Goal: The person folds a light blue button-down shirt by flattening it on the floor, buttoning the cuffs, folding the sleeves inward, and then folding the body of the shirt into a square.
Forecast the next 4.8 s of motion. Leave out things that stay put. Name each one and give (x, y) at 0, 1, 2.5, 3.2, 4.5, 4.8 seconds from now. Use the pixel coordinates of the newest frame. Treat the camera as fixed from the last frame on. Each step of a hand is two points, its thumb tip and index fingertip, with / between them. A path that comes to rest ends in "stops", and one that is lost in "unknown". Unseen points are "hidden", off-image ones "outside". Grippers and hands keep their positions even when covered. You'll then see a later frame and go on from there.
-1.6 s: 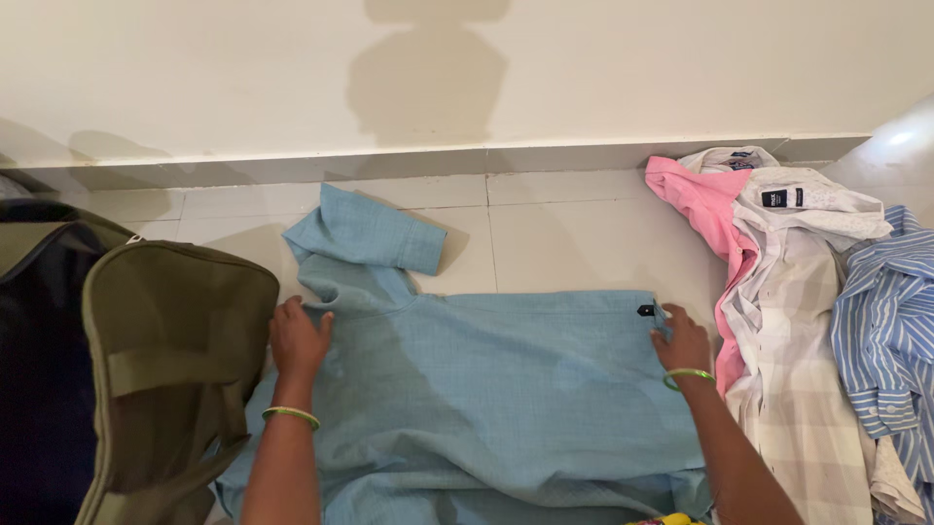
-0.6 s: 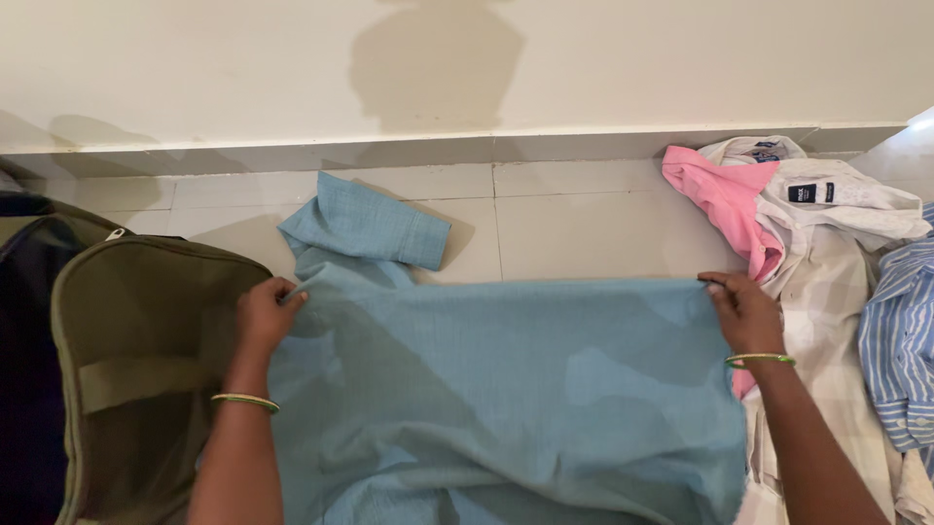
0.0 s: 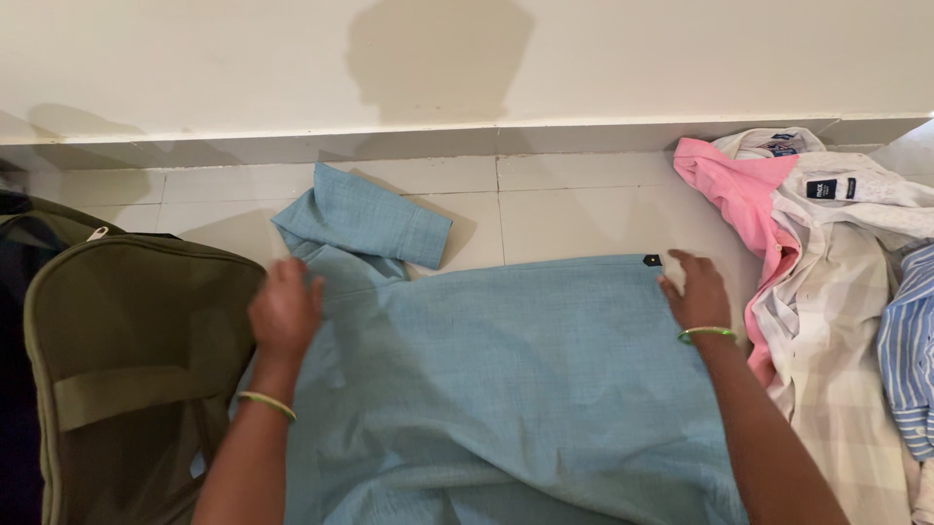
light blue button-down shirt: (496, 386) (495, 368) (499, 351) (505, 365) (508, 379) (508, 379)
olive green duffel bag: (102, 372) (102, 372) (102, 372) (102, 372) outside (26, 423)
left hand: (319, 283)/(301, 271) (301, 229)/(287, 212) (361, 327)/(354, 290) (416, 474)/(424, 426) (192, 524)/(192, 464) (194, 489)/(193, 439)
right hand: (660, 278)/(672, 251) (695, 214)/(703, 190) (649, 307)/(653, 272) (619, 440)/(616, 390) (653, 488)/(651, 438) (671, 498)/(670, 442)

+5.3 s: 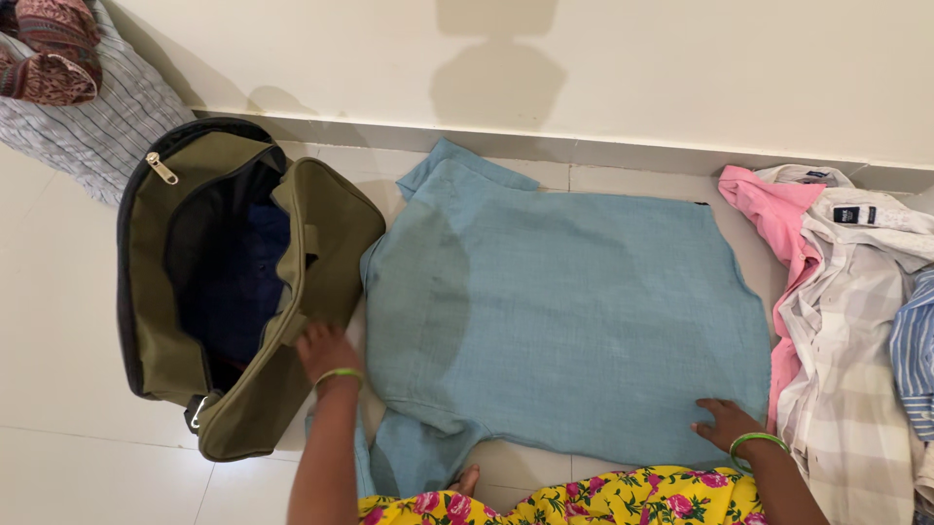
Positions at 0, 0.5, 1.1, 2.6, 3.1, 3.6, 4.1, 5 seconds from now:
left hand: (342, 343)/(330, 327) (402, 317)/(383, 315) (395, 321)/(372, 301) (433, 396)/(427, 368) (472, 450)/(468, 412) (513, 449)/(512, 425) (531, 516)/(521, 495) (537, 490)/(532, 470)
right hand: (685, 423)/(690, 395) (689, 422)/(697, 398) (690, 423)/(697, 398) (670, 424)/(671, 395) (643, 433)/(641, 405) (640, 428)/(640, 390) (649, 411)/(668, 422) (647, 422)/(648, 406)

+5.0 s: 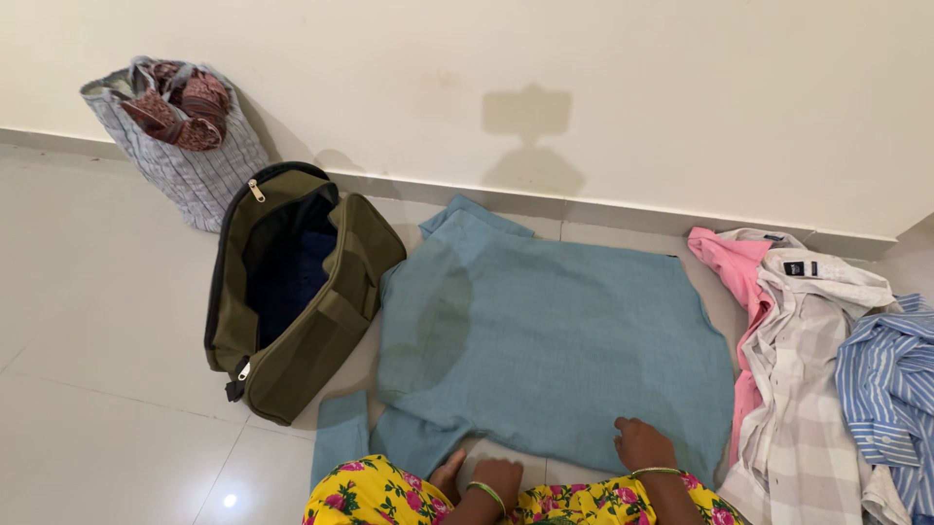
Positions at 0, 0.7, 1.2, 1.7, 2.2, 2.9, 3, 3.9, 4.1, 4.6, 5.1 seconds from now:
left hand: (515, 493)/(512, 477) (491, 383)/(490, 345) (376, 385)/(372, 364) (402, 393)/(369, 375) (412, 386)/(393, 373) (386, 416)/(377, 418) (388, 416)/(378, 419) (418, 398)/(418, 351) (406, 401)/(395, 358) (450, 358)/(452, 353) (476, 378)/(485, 338)
right hand: (616, 438)/(619, 426) (551, 412)/(549, 373) (675, 450)/(693, 414) (590, 447)/(582, 397) (651, 455)/(670, 407) (663, 473)/(686, 417) (663, 473)/(687, 418) (646, 459)/(654, 399) (665, 472)/(682, 408) (576, 421)/(574, 379) (570, 392)/(574, 352)

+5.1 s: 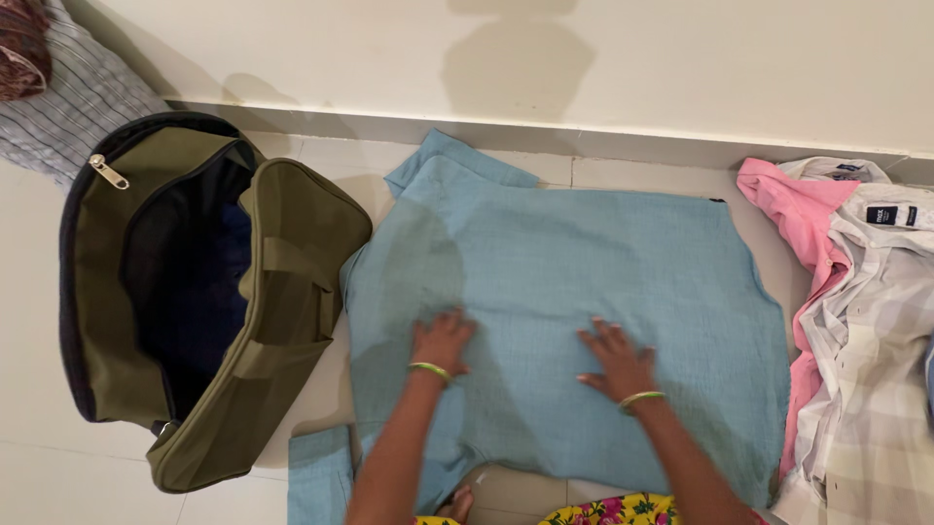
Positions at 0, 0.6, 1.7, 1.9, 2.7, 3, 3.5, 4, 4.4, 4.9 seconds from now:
left hand: (465, 373)/(472, 322) (441, 340)/(445, 316) (428, 394)/(428, 332) (504, 389)/(512, 331) (383, 355)/(390, 321) (492, 414)/(515, 364) (365, 419)/(358, 366) (442, 386)/(447, 358) (363, 397)/(379, 356) (357, 376)/(345, 357)
right hand: (581, 381)/(583, 331) (600, 388)/(607, 337) (652, 414)/(648, 354) (557, 400)/(544, 345) (670, 406)/(682, 346) (568, 440)/(540, 373) (736, 489)/(731, 401) (596, 461)/(576, 395) (700, 482)/(690, 385) (665, 449)/(659, 381)

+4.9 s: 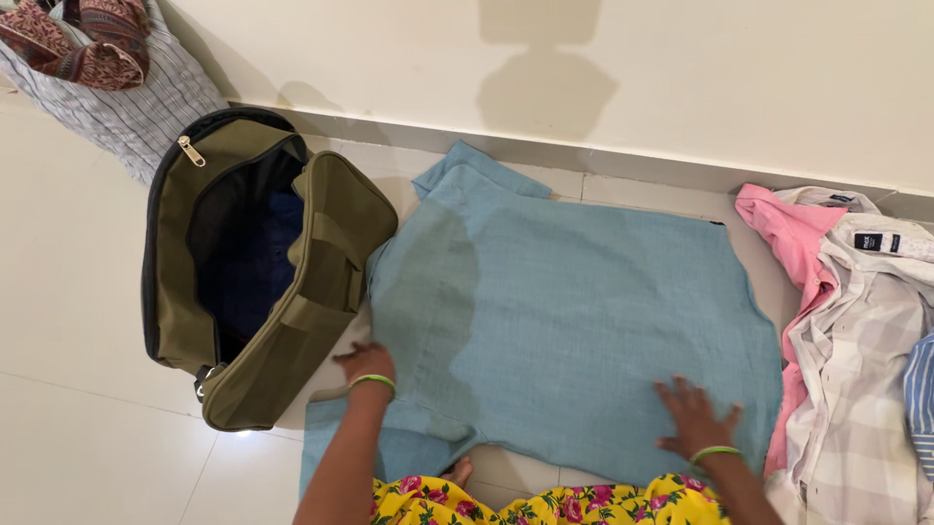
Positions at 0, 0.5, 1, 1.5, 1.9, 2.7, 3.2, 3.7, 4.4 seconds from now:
left hand: (376, 360)/(366, 342) (421, 382)/(429, 333) (393, 388)/(380, 339) (483, 345)/(485, 324) (434, 368)/(435, 318) (374, 402)/(373, 379) (350, 419)/(336, 381) (348, 472)/(328, 434) (342, 487)/(333, 455)
right hand: (661, 447)/(658, 383) (635, 459)/(614, 382) (699, 469)/(716, 392) (566, 396)/(565, 349) (639, 402)/(646, 350) (646, 467)/(636, 412) (733, 502)/(726, 459) (713, 477)/(711, 458) (710, 496)/(701, 471)

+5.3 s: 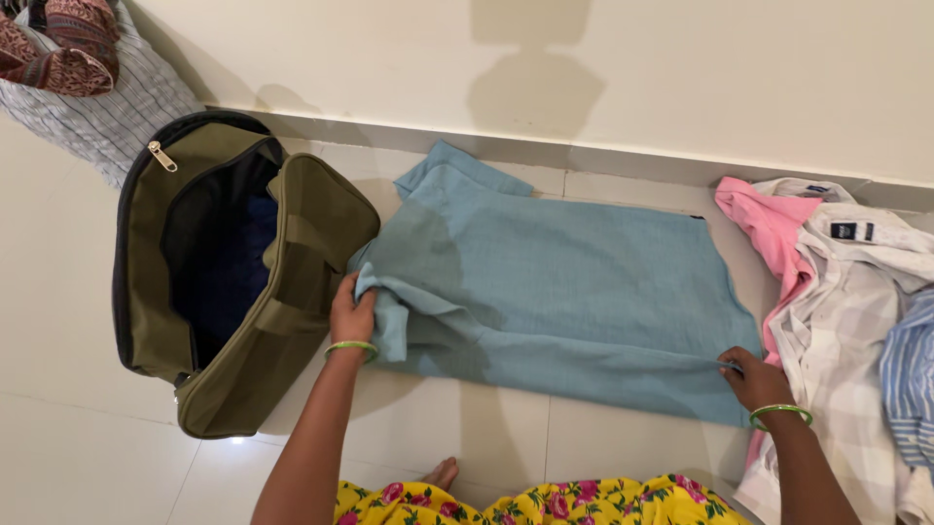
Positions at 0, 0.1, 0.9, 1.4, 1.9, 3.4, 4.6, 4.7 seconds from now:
left hand: (374, 287)/(365, 270) (377, 276)/(368, 260) (392, 331)/(373, 319) (397, 336)/(376, 321) (394, 348)/(374, 334) (411, 321)/(392, 306) (385, 340)/(370, 331) (387, 345)/(371, 334)
right hand: (719, 367)/(722, 358) (715, 363)/(717, 353) (704, 386)/(733, 373) (708, 392)/(736, 385) (724, 416)/(741, 410) (721, 378)/(739, 373) (717, 396)/(743, 399) (716, 394)/(743, 396)

